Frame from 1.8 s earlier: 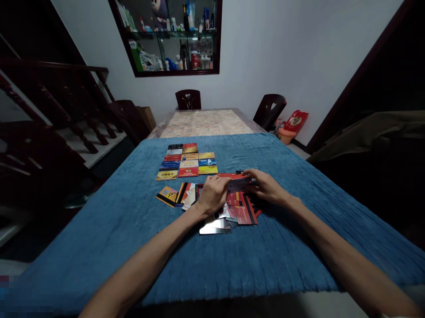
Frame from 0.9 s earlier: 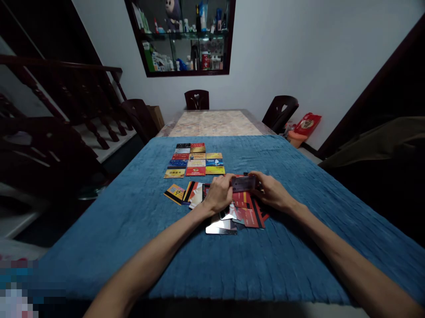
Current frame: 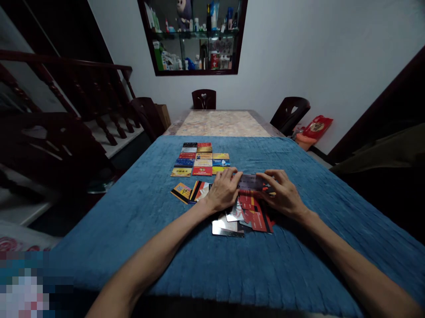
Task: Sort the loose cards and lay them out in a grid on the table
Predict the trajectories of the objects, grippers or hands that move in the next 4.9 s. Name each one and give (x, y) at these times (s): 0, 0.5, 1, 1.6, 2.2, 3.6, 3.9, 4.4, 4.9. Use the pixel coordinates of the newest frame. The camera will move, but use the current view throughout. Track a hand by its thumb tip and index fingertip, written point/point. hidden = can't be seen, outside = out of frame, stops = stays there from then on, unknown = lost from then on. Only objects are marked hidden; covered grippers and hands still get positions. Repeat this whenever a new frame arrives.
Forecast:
purple-grey card: (250, 183) (235, 179) (204, 157) (188, 147) stops
left hand: (238, 188)/(242, 174) (227, 181)/(231, 171) (195, 163)/(201, 156) (182, 151)/(185, 149) (182, 152)/(186, 151) (183, 152)/(187, 151) (183, 150)/(186, 149) (195, 154)/(199, 156) (222, 173)/(226, 175)
right hand: (259, 188)/(254, 175) (249, 185)/(242, 172) (215, 164)/(210, 154) (197, 151)/(194, 147) (197, 152)/(195, 150) (196, 152)/(194, 150) (198, 150)/(196, 149) (212, 153)/(209, 155) (239, 169)/(235, 171)

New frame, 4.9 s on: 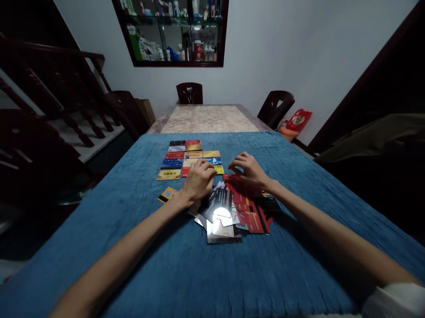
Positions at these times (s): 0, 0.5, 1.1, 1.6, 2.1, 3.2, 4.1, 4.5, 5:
dark red card: hidden hidden hidden (251, 199) (252, 198) (253, 188) (254, 187) (251, 186) (249, 184)
left hand: (214, 174)/(218, 176) (250, 213)/(246, 205) (263, 212)/(251, 202) (256, 207)/(250, 199) (258, 209)/(250, 203) (240, 188)/(244, 188) (239, 194)/(246, 184) (236, 192)/(245, 179) (234, 187)/(242, 178)
right hand: (231, 168)/(228, 171) (250, 191)/(235, 190) (255, 193)/(247, 190) (261, 200)/(246, 192) (260, 203)/(248, 194) (263, 186)/(254, 181) (262, 185)/(254, 180) (261, 189)/(254, 179) (258, 190)/(252, 177)

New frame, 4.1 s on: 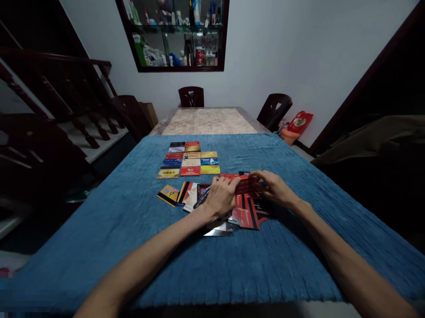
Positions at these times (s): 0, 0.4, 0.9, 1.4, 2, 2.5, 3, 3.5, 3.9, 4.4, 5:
dark red card: (247, 185) (244, 184) (242, 182) (241, 180) (215, 168) (183, 153) (174, 150) (171, 154) stops
left hand: (232, 192)/(239, 182) (230, 190)/(239, 178) (228, 185)/(236, 177) (229, 187)/(233, 173) (203, 176)/(209, 162) (176, 160)/(180, 150) (167, 156)/(171, 150) (165, 160)/(170, 155) (168, 162)/(170, 158) (167, 159)/(170, 160) (167, 159)/(170, 162)
right hand: (255, 184)/(247, 179) (253, 187)/(247, 178) (251, 189)/(245, 176) (248, 188)/(246, 174) (224, 176)/(221, 163) (196, 161)/(192, 150) (182, 157)/(182, 152) (180, 159)/(180, 155) stops

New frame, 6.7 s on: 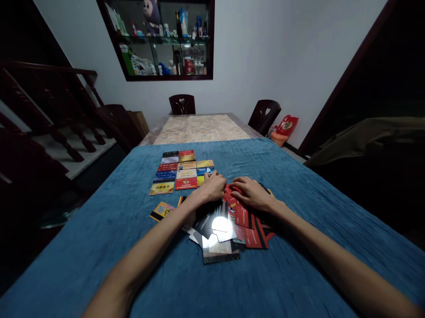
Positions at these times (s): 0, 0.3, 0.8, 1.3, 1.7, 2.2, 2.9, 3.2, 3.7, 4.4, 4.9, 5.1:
bright red card: (229, 190) (230, 189) (229, 186) (230, 184) (233, 194) (228, 197) (229, 197) (229, 197) (228, 198) (227, 196) (220, 192) (210, 187)
left hand: (224, 190)/(224, 191) (222, 190)/(224, 191) (221, 185)/(223, 187) (222, 182)/(225, 185) (224, 201)/(226, 203) (216, 199)/(219, 200) (223, 204)/(222, 199) (221, 205)/(221, 199) (221, 207)/(219, 200) (219, 206)/(219, 196) (210, 200)/(213, 189) (201, 193)/(206, 182)
right hand: (231, 193)/(227, 189) (232, 194)/(230, 191) (233, 185)/(230, 181) (238, 182)/(233, 182) (237, 201)/(235, 196) (238, 204)/(235, 199) (237, 203)/(231, 193) (236, 208)/(230, 193) (235, 206)/(229, 194) (235, 203)/(228, 192) (227, 200)/(222, 188) (218, 195)/(213, 183)

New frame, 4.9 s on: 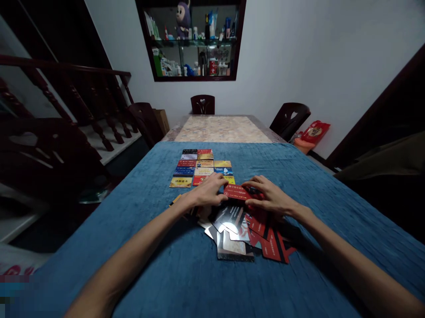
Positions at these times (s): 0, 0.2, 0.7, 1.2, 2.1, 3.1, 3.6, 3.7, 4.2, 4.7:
bright red card: (237, 193) (227, 186) (202, 170) (189, 161) (188, 164) stops
left hand: (226, 198)/(230, 189) (218, 191)/(223, 180) (193, 173)/(198, 164) (181, 165)/(185, 159) (179, 165)/(184, 166) (180, 166)/(183, 167) (177, 166)/(183, 165) (176, 166)/(182, 164) (177, 165)/(183, 164) (184, 194)/(191, 193)
right hand: (244, 201)/(239, 189) (235, 194)/(231, 183) (210, 176)/(208, 167) (196, 167)/(196, 162) (193, 167)/(194, 163) (196, 165)/(194, 165) (199, 164)/(195, 162) (201, 165)/(197, 163) (203, 183)/(199, 180) (189, 213)/(189, 206)

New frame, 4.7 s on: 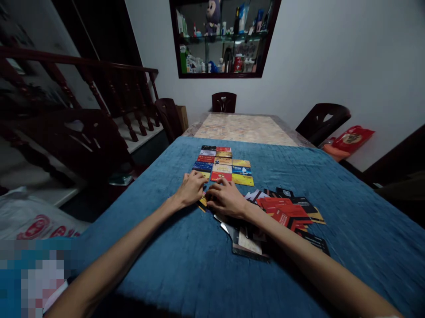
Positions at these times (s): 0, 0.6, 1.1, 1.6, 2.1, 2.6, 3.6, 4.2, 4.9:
left hand: (202, 186)/(208, 186) (201, 211)/(206, 197) (201, 212)/(205, 203) (96, 235)/(104, 226) (34, 290)/(43, 290) (39, 245)/(53, 240) (190, 211)/(200, 204) (190, 206)/(192, 205) (187, 193)/(190, 194)
right hand: (206, 205)/(206, 198) (205, 210)/(207, 201) (200, 214)/(206, 205) (202, 215)/(206, 208) (202, 215)/(206, 207) (201, 215)/(204, 207) (201, 213)/(200, 207) (202, 210)/(200, 207) (207, 202)/(200, 194)

